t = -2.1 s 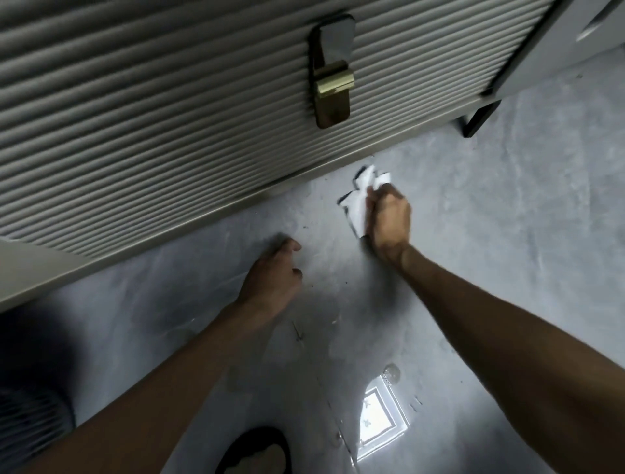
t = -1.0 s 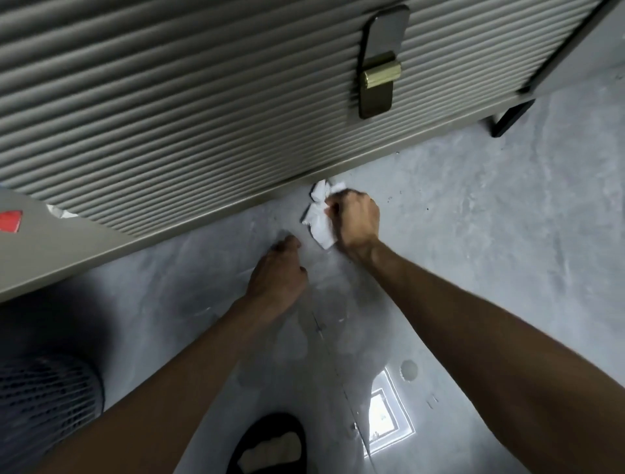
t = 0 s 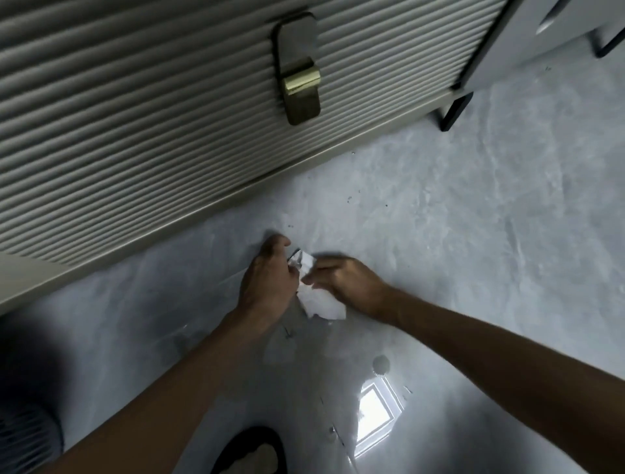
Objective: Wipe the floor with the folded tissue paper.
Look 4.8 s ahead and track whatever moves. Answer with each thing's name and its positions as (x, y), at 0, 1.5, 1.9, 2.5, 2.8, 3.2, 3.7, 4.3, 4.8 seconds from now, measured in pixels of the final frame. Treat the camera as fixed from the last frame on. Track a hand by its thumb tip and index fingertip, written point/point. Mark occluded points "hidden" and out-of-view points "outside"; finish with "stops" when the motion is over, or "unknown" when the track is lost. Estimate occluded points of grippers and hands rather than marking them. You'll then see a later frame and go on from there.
folded white tissue paper: (314, 289) outside (548, 393) (486, 399) outside outside outside outside outside
left hand: (291, 264)/(288, 237) (538, 364)/(557, 342) (539, 350)/(559, 326) (516, 343)/(537, 328) (552, 435)/(578, 417) outside/(620, 452) outside outside/(618, 456) outside
right hand: (316, 285)/(307, 278) outside (550, 381)/(545, 395) (493, 393)/(502, 412) outside outside outside outside outside

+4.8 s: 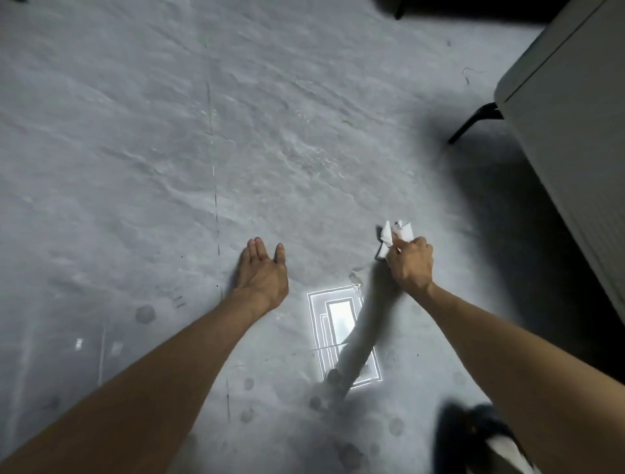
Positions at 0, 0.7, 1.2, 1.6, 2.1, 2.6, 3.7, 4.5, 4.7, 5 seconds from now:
folded white tissue paper: (393, 238) (356, 281) (357, 335) (427, 292) (385, 277) (241, 280) (124, 251) (104, 435) (169, 298) (225, 391)
left hand: (275, 269)/(276, 238) (292, 278)/(290, 248) (331, 313)/(329, 276) (323, 315)/(329, 278) (233, 348)/(237, 315) (57, 414)/(25, 402) (29, 405)/(9, 383) outside (38, 450)/(20, 416) (146, 407)/(137, 368)
right hand: (392, 248)/(392, 235) (384, 286)/(371, 268) (370, 340)/(353, 317) (424, 301)/(437, 290) (384, 290)/(386, 265) (252, 288)/(239, 265) (129, 258)/(132, 250) (138, 380)/(99, 392) (194, 323)/(168, 307) (240, 390)/(212, 388)

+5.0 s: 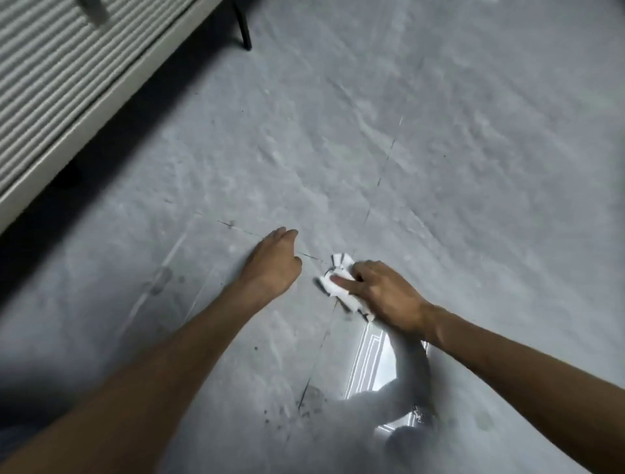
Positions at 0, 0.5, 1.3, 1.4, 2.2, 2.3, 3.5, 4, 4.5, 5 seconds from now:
folded white tissue paper: (342, 284) (480, 337) outside (562, 400) (584, 442) outside (574, 460) (311, 392) (305, 422) (256, 441)
left hand: (292, 253)/(293, 227) (422, 296)/(437, 268) (465, 324)/(472, 289) (469, 330)/(476, 296) (441, 370)/(457, 345) (436, 375)/(453, 345) (406, 364)/(412, 356) (290, 329)/(300, 306) (245, 358)/(249, 331) (194, 404)/(201, 366)
right hand: (354, 291)/(334, 276) (500, 354)/(492, 338) outside/(620, 441) (565, 392)/(550, 403) (577, 448)/(578, 448) outside outside/(579, 453) (329, 403)/(312, 376) (314, 398)/(308, 394) (262, 454)/(244, 433)

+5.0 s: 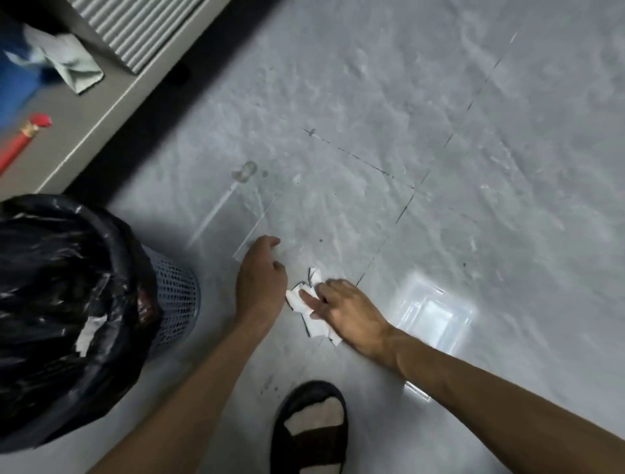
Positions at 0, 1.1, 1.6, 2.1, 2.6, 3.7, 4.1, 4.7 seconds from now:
folded white tissue paper: (312, 307) (293, 328) (306, 347) (353, 343) (312, 287) (304, 184) (224, 198) (281, 140)
left hand: (271, 264)/(278, 238) (277, 296)/(268, 259) (254, 310)/(261, 273) (273, 319)/(276, 284) (278, 271)/(262, 245) (258, 250)/(231, 223) (298, 266)/(254, 215) (298, 267)/(254, 215)
right hand: (316, 318)/(304, 299) (289, 324)/(292, 332) (300, 352)/(318, 360) (387, 346)/(373, 331) (307, 290)/(326, 292) (332, 175)/(313, 182) (240, 195)/(242, 204) (297, 152)/(299, 148)

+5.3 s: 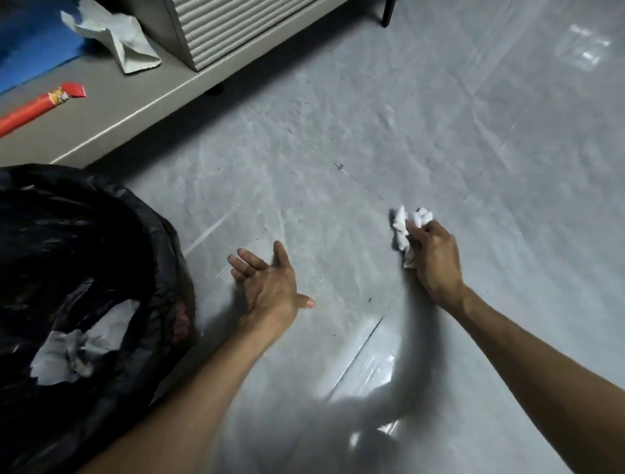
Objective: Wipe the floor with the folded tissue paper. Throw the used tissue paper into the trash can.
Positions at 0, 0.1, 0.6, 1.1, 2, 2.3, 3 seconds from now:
folded white tissue paper: (407, 231) (368, 277) (521, 302) (536, 347) (339, 334) (335, 343) (327, 340)
left hand: (315, 299)/(273, 239) (313, 299)/(274, 241) (320, 308)/(320, 273) (323, 319)/(328, 284) (284, 321)/(296, 287) (292, 318)/(299, 286) (289, 315)/(296, 285)
right hand: (397, 250)/(387, 245) (363, 275)/(377, 298) (513, 307)/(512, 301) (531, 357)/(520, 352) (339, 357)/(349, 328) (340, 353)/(336, 336) (336, 337)/(330, 326)

